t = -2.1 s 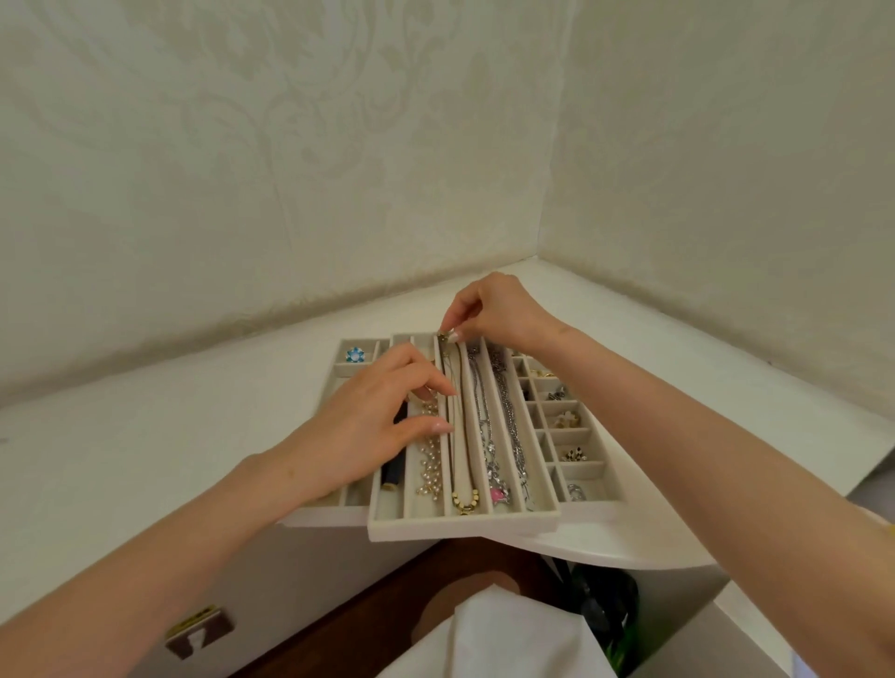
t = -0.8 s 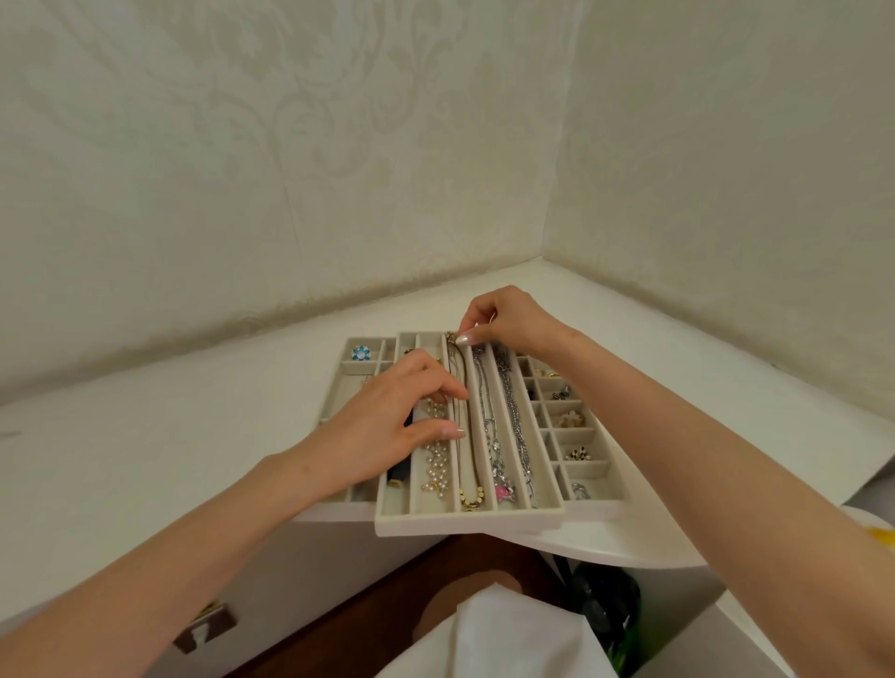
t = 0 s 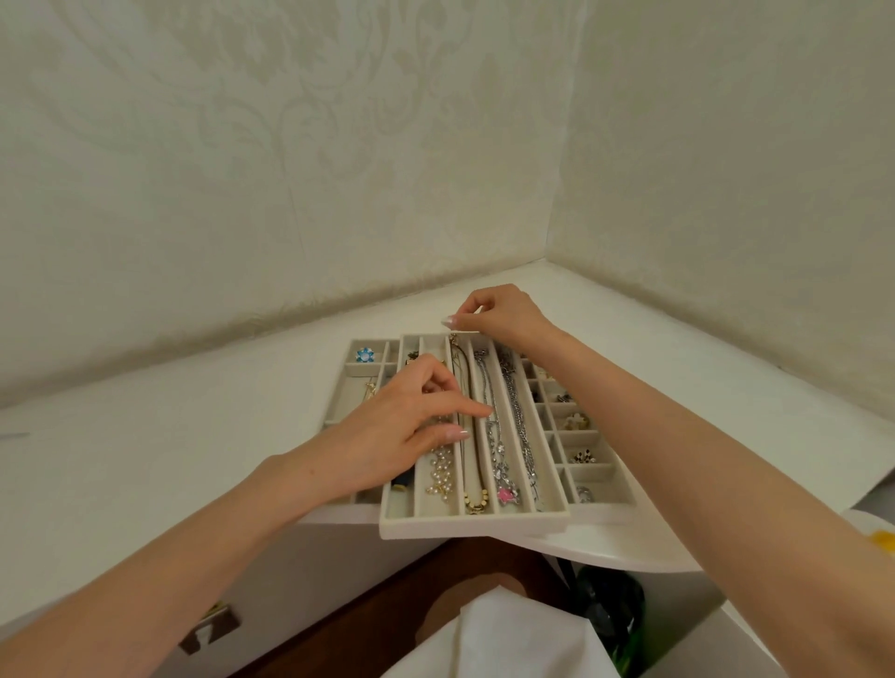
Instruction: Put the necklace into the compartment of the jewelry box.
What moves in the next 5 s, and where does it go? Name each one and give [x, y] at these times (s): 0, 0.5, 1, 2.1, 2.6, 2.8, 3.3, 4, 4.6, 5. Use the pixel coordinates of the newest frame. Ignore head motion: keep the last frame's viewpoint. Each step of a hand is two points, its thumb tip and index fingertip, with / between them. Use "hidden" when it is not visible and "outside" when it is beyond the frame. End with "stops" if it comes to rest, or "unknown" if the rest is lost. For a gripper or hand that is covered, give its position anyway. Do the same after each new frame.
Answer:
pearl necklace: [441, 457] [441, 457] [441, 457] [432, 425] [432, 435] [431, 427] [434, 420] [431, 407] [434, 393] [433, 391]
left hand: [468, 432]/[502, 408] [469, 431]/[500, 403] [382, 398]/[435, 413] [418, 384]/[449, 413] [424, 408]/[448, 442] [438, 371]/[439, 366] [434, 344]/[437, 343] [420, 321]/[423, 318] [431, 318]/[427, 301] [430, 303]/[423, 289]
right hand: [440, 319]/[456, 325] [456, 341]/[448, 335] [454, 338]/[431, 355] [435, 349]/[438, 347] [430, 357]/[434, 353] [434, 330]/[431, 333] [444, 311]/[446, 315] [434, 335]/[427, 307] [458, 322]/[436, 311] [430, 320]/[434, 321]

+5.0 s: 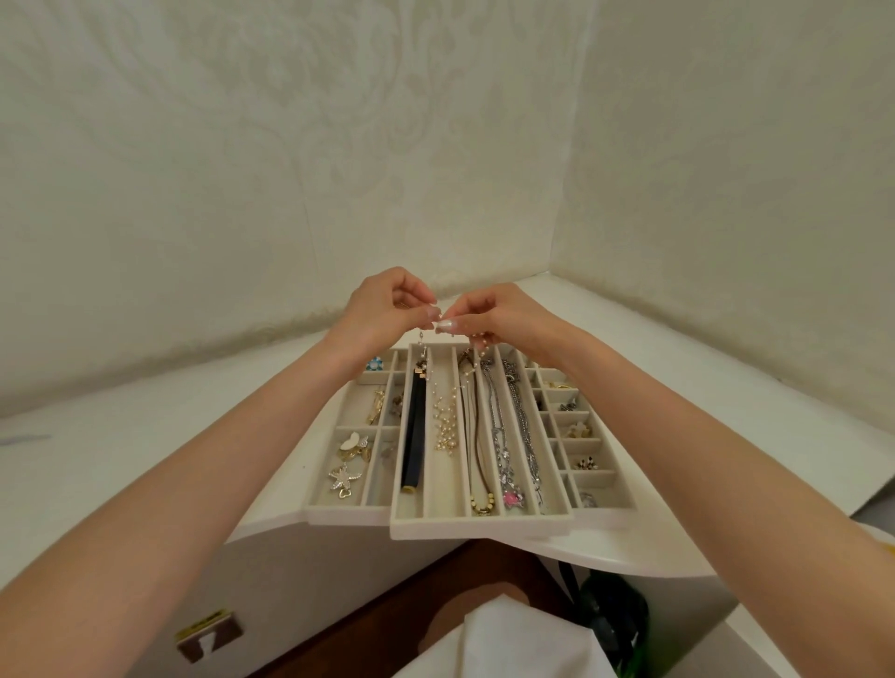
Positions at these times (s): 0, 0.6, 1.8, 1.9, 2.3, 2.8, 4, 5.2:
pearl necklace: [445, 396] [448, 380] [443, 369] [444, 369] [444, 386] [442, 391] [444, 438] [444, 438]
left hand: [438, 314]/[432, 300] [463, 372]/[465, 366] [452, 436]/[453, 425] [461, 436]/[458, 432] [460, 459]/[455, 460] [455, 476]/[461, 456] [440, 439]/[424, 373] [425, 489]/[416, 479]
right hand: [439, 330]/[442, 331] [434, 291]/[439, 303] [450, 298]/[458, 304] [450, 301]/[458, 308] [441, 319]/[448, 322] [436, 327]/[442, 327] [419, 341]/[424, 340] [417, 349]/[420, 350]

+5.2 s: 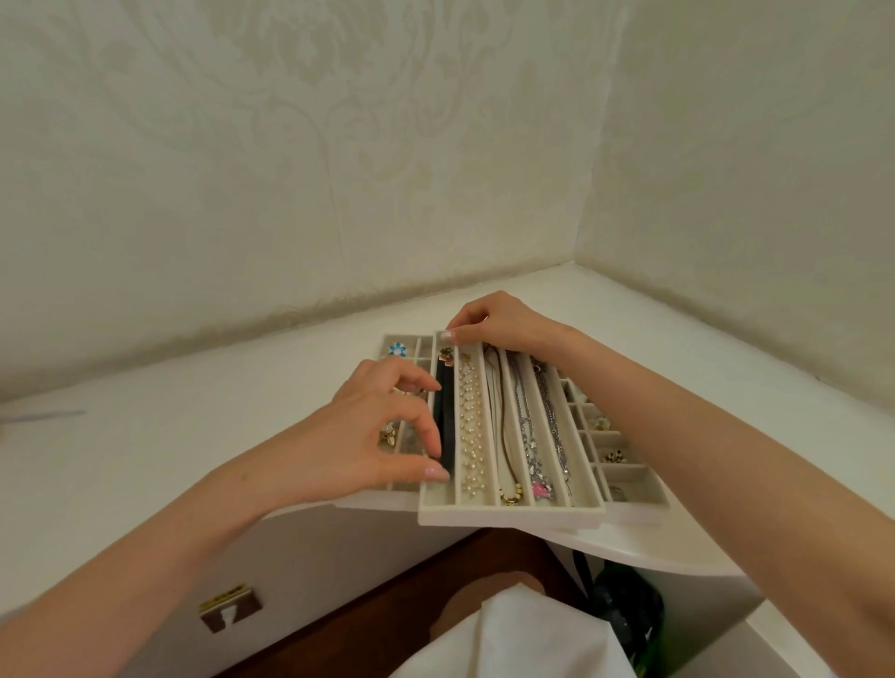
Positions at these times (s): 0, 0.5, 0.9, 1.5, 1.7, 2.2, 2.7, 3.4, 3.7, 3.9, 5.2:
black ribbon choker: [445, 415] [445, 416] [450, 408] [439, 383] [439, 378] [440, 378] [451, 391] [452, 422] [450, 421] [450, 421] [438, 419]
left hand: [453, 476]/[444, 466] [464, 474]/[452, 465] [457, 442]/[448, 449] [440, 394]/[436, 398] [434, 371]/[432, 354] [440, 374]/[438, 371] [465, 420]/[444, 432] [464, 463]/[449, 467] [462, 463]/[449, 463] [466, 469]/[456, 476] [444, 379]/[435, 356]
right hand: [441, 336]/[444, 337] [446, 326]/[445, 327] [447, 331]/[443, 329] [465, 329]/[440, 318] [452, 349]/[428, 336] [441, 342]/[428, 340] [454, 327]/[446, 322] [453, 329]/[447, 328] [454, 329]/[447, 327] [454, 331]/[447, 329] [555, 377]/[549, 362]

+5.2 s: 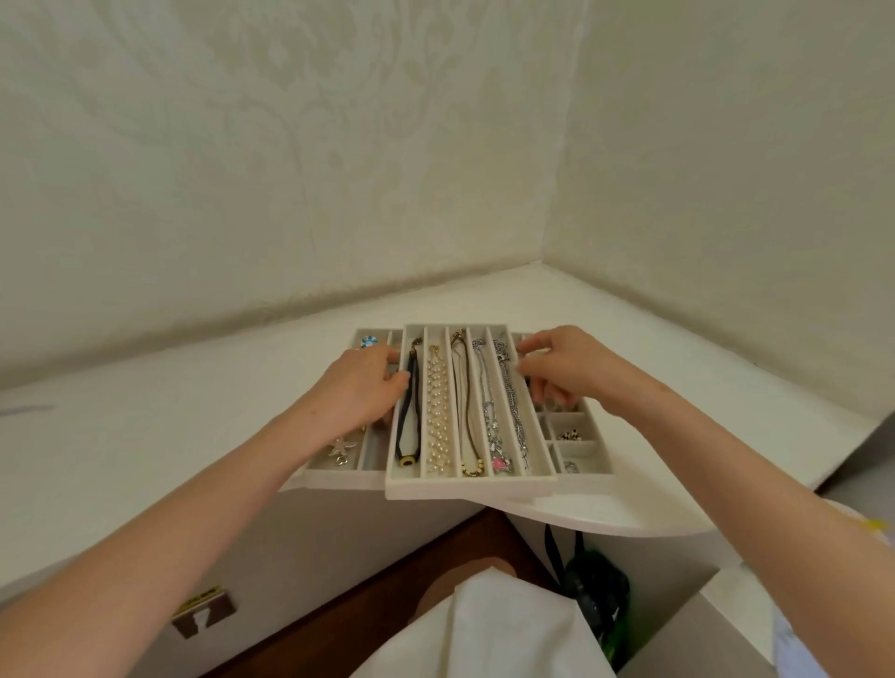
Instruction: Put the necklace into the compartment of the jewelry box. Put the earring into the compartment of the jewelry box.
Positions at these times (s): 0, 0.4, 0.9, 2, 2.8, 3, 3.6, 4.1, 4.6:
beige cord necklace with gold beads: [466, 405] [485, 391] [637, 375] [660, 408] [639, 369] stops
pearl necklace: [436, 408] [455, 393] [606, 379] [623, 413] [633, 425] stops
black ribbon choker: [408, 407] [425, 391] [577, 384] [599, 416] [607, 422] stops
jewelry tray with long slots: [464, 407] [482, 392] [630, 376] [650, 412] stops
left hand: [413, 367]/[405, 347] [426, 357]/[424, 364] [561, 349]/[558, 363] [574, 365]/[572, 360] [353, 349]/[335, 337] [349, 346]/[338, 337] [471, 339]/[468, 336] [468, 331]/[461, 328] [462, 329]/[462, 325]
right hand: [517, 365]/[513, 352] [531, 365]/[518, 364] [666, 347]/[656, 332] [684, 386]/[666, 366] [569, 380]/[577, 380] [575, 374]/[571, 374] [479, 333]/[476, 333] stops

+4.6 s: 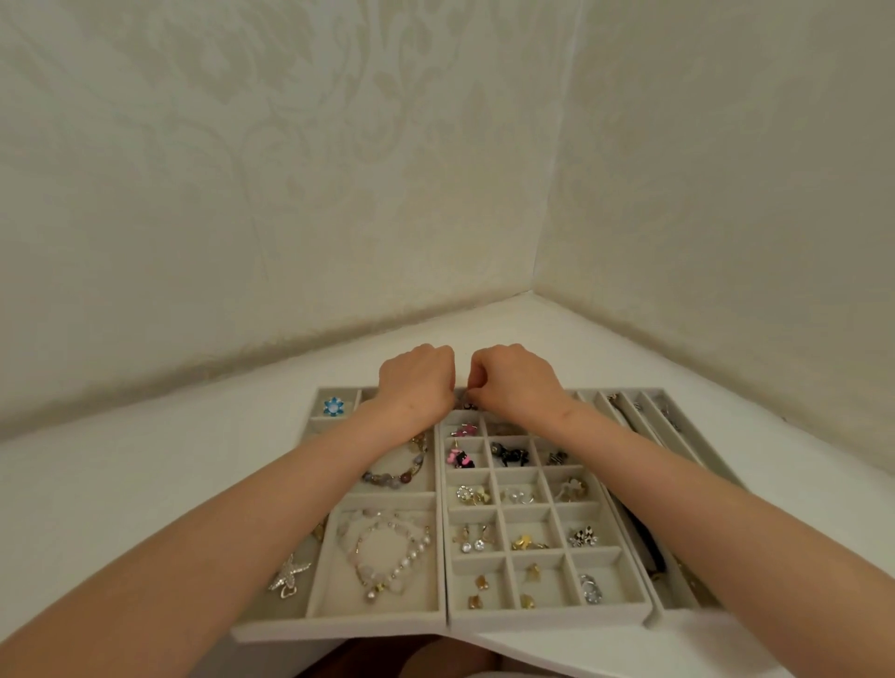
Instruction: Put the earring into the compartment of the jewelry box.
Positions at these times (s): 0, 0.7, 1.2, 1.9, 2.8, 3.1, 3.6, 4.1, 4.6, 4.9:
yellow earring: hidden [498, 402] [495, 391] [489, 372] [485, 348] [485, 350] [498, 398] [493, 401] stops
yellow earring: hidden [504, 404] [500, 394] [493, 364] [493, 362] [502, 366] [526, 368] [518, 382] stops
left hand: [448, 384]/[447, 378] [464, 365]/[468, 367] [476, 379]/[477, 360] [487, 371]/[482, 355] [488, 348]/[488, 344] [485, 347]/[490, 346] [502, 386]/[503, 380] [507, 387]/[506, 383] [503, 375]/[492, 373] [481, 356]/[482, 359]
right hand: [467, 386]/[470, 389] [496, 393]/[493, 391] [492, 383]/[489, 384] [487, 357]/[484, 363] [491, 381]/[487, 357] [502, 378]/[494, 360] [521, 372]/[529, 362] [521, 384]/[519, 373] stops

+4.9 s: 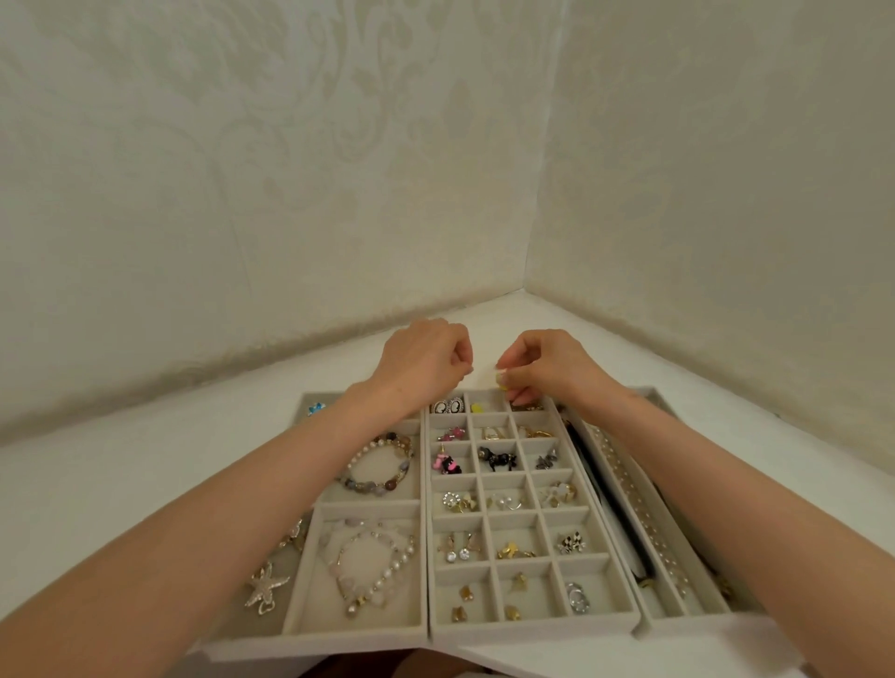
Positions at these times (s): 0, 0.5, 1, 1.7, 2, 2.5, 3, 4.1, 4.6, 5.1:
yellow earring: [502, 380] [495, 405] [492, 408] [495, 407] [495, 407] [495, 407] [495, 407] [495, 407] hidden hidden
left hand: [469, 358]/[470, 360] [483, 399]/[475, 379] [477, 387]/[473, 378] [486, 395]/[484, 391] [480, 388]/[486, 394] [516, 380]/[514, 381] [509, 383]/[527, 395] [503, 387]/[524, 394] [506, 386]/[523, 404] [508, 384]/[526, 405]
right hand: [503, 383]/[502, 375] [489, 400]/[483, 392] [489, 393]/[493, 391] [523, 391]/[522, 387] [527, 394]/[521, 391] [520, 393]/[517, 394] [531, 399]/[526, 400] [527, 396]/[523, 397] [530, 398]/[529, 400] [536, 391]/[530, 396]

